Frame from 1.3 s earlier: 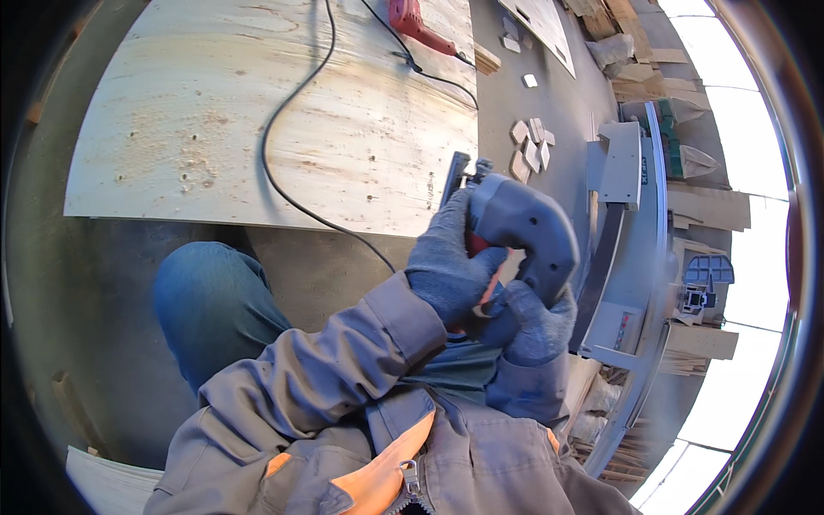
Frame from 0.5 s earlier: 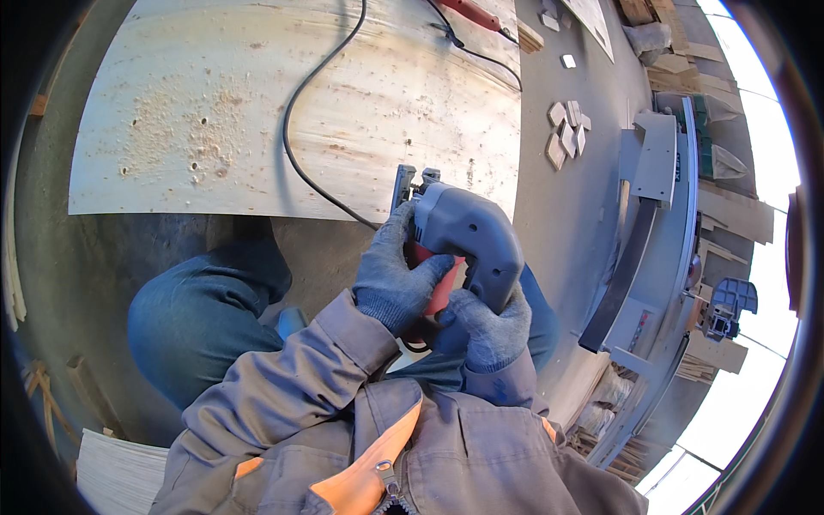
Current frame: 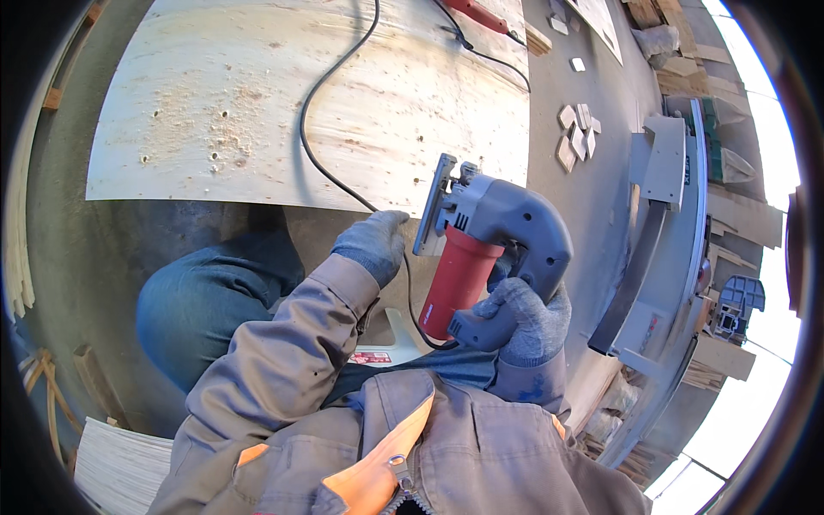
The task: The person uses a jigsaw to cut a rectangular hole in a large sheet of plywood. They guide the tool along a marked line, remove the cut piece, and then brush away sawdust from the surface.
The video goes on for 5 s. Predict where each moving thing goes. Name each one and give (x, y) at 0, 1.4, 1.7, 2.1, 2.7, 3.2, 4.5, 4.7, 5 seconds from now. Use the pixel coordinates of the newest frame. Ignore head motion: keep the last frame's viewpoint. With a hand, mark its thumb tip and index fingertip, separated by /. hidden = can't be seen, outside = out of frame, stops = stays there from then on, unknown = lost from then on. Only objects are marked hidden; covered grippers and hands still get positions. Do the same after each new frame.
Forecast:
red and gray jigsaw: (487, 238) (461, 232) (457, 225) (451, 216) (455, 214) (447, 217) (436, 201) stops
left hand: (401, 234)/(401, 219) (363, 242)/(344, 241) (372, 240)/(356, 242) (412, 239)/(397, 240) (427, 246)/(411, 245) (423, 238)/(407, 241) (525, 181)/(502, 195) stops
right hand: (501, 286)/(515, 262) (463, 276)/(479, 255) (459, 265)/(474, 246) (465, 258)/(476, 236) (479, 259)/(482, 229) (474, 259)/(476, 229) (482, 268)/(480, 225) (479, 268)/(482, 228) (485, 272)/(486, 230)

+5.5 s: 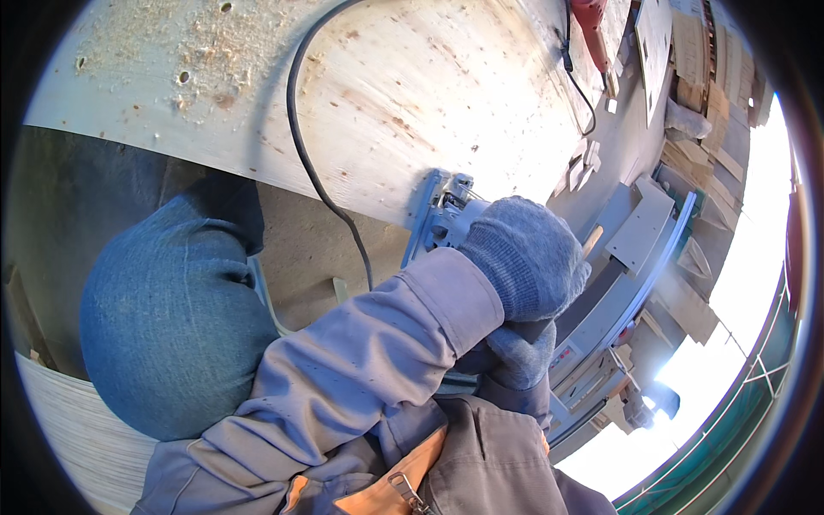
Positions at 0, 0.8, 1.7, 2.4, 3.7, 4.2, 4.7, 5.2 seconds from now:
red and gray jigsaw: (463, 234) (466, 227) (464, 223) (464, 217) (468, 210) (468, 208) (471, 205) (474, 202)
left hand: (572, 275)/(543, 270) (578, 273)/(545, 271) (578, 270)/(550, 263) (586, 264)/(556, 257) (582, 255)/(555, 249) (583, 253)/(556, 245) (588, 249)/(558, 244) (593, 244)/(562, 239)
right hand: (492, 334)/(508, 282) (493, 327)/(505, 278) (490, 321)/(503, 275) (499, 319)/(506, 271) (501, 312)/(515, 264) (505, 311)/(521, 259) (506, 307)/(520, 257) (512, 303)/(524, 249)

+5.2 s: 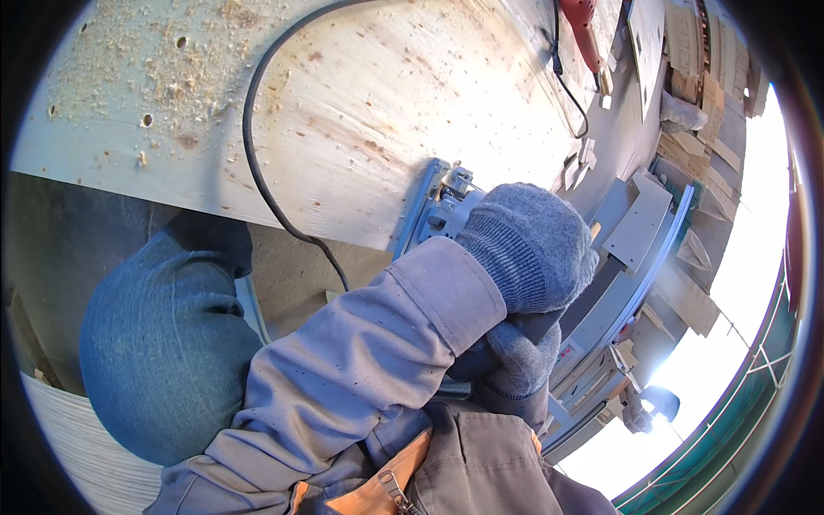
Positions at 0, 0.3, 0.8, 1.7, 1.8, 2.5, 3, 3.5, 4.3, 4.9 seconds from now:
red and gray jigsaw: (457, 223) (458, 221) (460, 215) (464, 209) (463, 208) (466, 204) (467, 200) (468, 199) (471, 195) (475, 193)
left hand: (584, 264)/(552, 257) (584, 262)/(552, 255) (588, 259)/(556, 255) (592, 254)/(562, 248) (592, 252)/(561, 248) (595, 246)/(567, 240) (597, 243)/(569, 237) (599, 240)/(570, 234) (600, 238)/(572, 232) (601, 234)/(574, 228)
right hand: (496, 330)/(512, 268) (496, 323)/(513, 266) (500, 325)/(516, 269) (502, 319)/(523, 264) (506, 316)/(525, 261) (505, 317)/(523, 261) (508, 311)/(523, 256) (512, 306)/(526, 251) (516, 304)/(531, 246) (519, 299)/(535, 239)

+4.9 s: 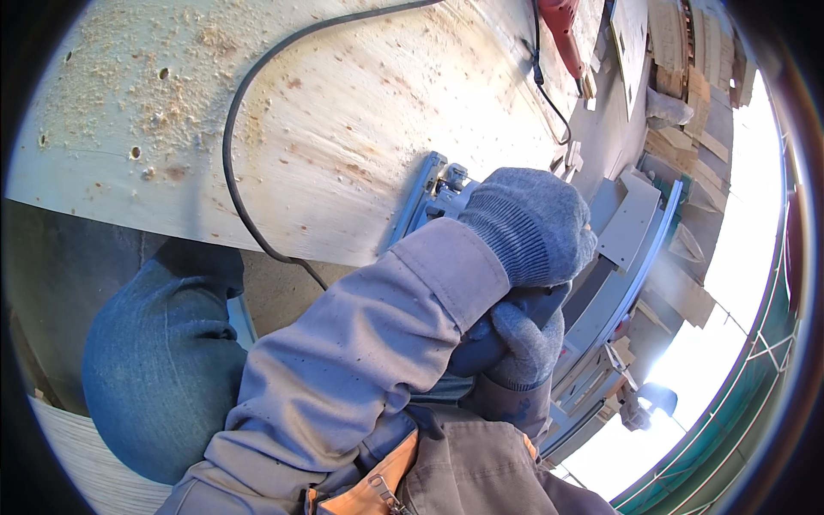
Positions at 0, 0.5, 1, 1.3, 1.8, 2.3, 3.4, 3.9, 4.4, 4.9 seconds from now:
red and gray jigsaw: (455, 209) (451, 210) (449, 210) (450, 212) (462, 223) (493, 264) (542, 443) (535, 454) (551, 417) (556, 342)
black power cord: (228, 160) (228, 160) (228, 160) (228, 160) (228, 160) (228, 160) (228, 160) (344, 208) (208, 230) (235, 239)
left hand: (582, 240)/(556, 236) (585, 246)/(554, 242) (587, 261)/(538, 252) (584, 266)/(538, 252) (596, 288)/(552, 273) (645, 340)/(613, 328) (393, 342)/(439, 317) (353, 286)/(356, 275) (285, 369)/(267, 306) (309, 345)/(289, 315)
right hand: (502, 310)/(517, 249) (497, 316)/(512, 259) (496, 320)/(499, 268) (489, 319)/(501, 267) (484, 342)/(502, 289) (524, 388)/(533, 342) (513, 475)/(537, 454) (513, 479)/(534, 461) (534, 444)/(552, 428) (550, 378)/(570, 349)

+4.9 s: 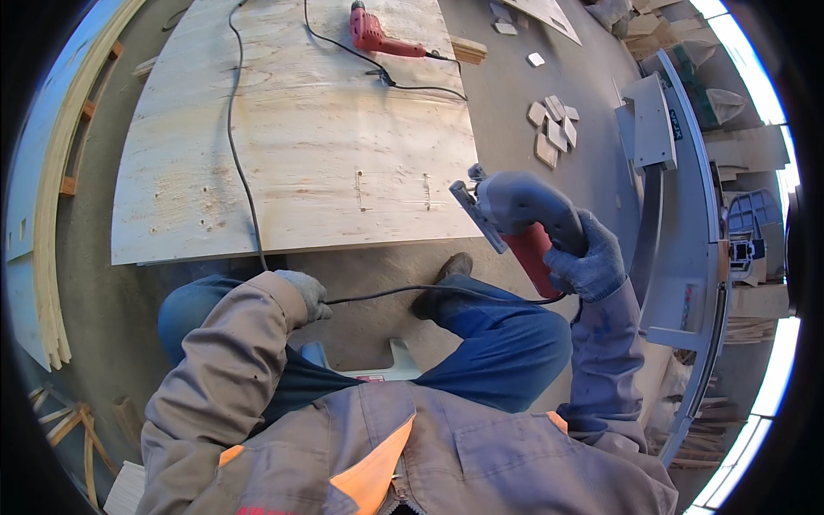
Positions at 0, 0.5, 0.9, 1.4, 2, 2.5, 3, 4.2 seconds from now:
red and gray jigsaw: (521, 219) (489, 197) (471, 180) (476, 180) (471, 179) (470, 174) (459, 168) (451, 173)
black power cord: (260, 252) (277, 245) (273, 237) (259, 221) stops
left hand: (329, 319)/(317, 307) (361, 330)/(343, 318) (375, 323)/(362, 312) (376, 322)/(368, 316) (376, 318)/(372, 313) (424, 257)/(422, 235) (494, 176)/(480, 136) (510, 172)/(487, 158)
right hand: (549, 259)/(553, 219) (521, 229)/(518, 189) (509, 207)/(500, 170) (515, 209)/(505, 170) (509, 204)/(500, 171) (508, 192)/(495, 162) (510, 193)/(498, 162) (494, 188)/(486, 167)

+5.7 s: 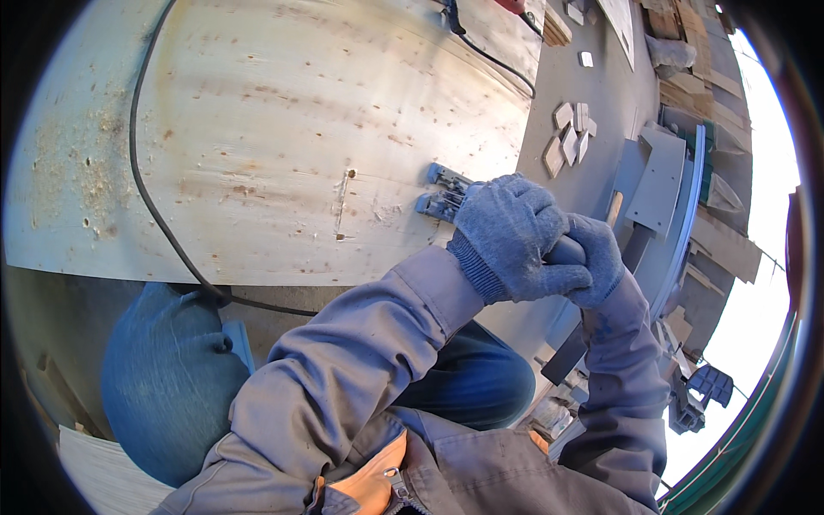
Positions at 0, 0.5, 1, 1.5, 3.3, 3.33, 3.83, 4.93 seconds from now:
red and gray jigsaw: (496, 219) (494, 218) (492, 217) (492, 214) (487, 212) (488, 212) (483, 211) (476, 208)
left hand: (577, 285)/(556, 232) (580, 292)/(553, 229) (580, 291)/(554, 229) (570, 283)/(562, 227) (563, 279)/(561, 214) (562, 280)/(560, 214) (561, 281)/(558, 217) (563, 286)/(548, 209)

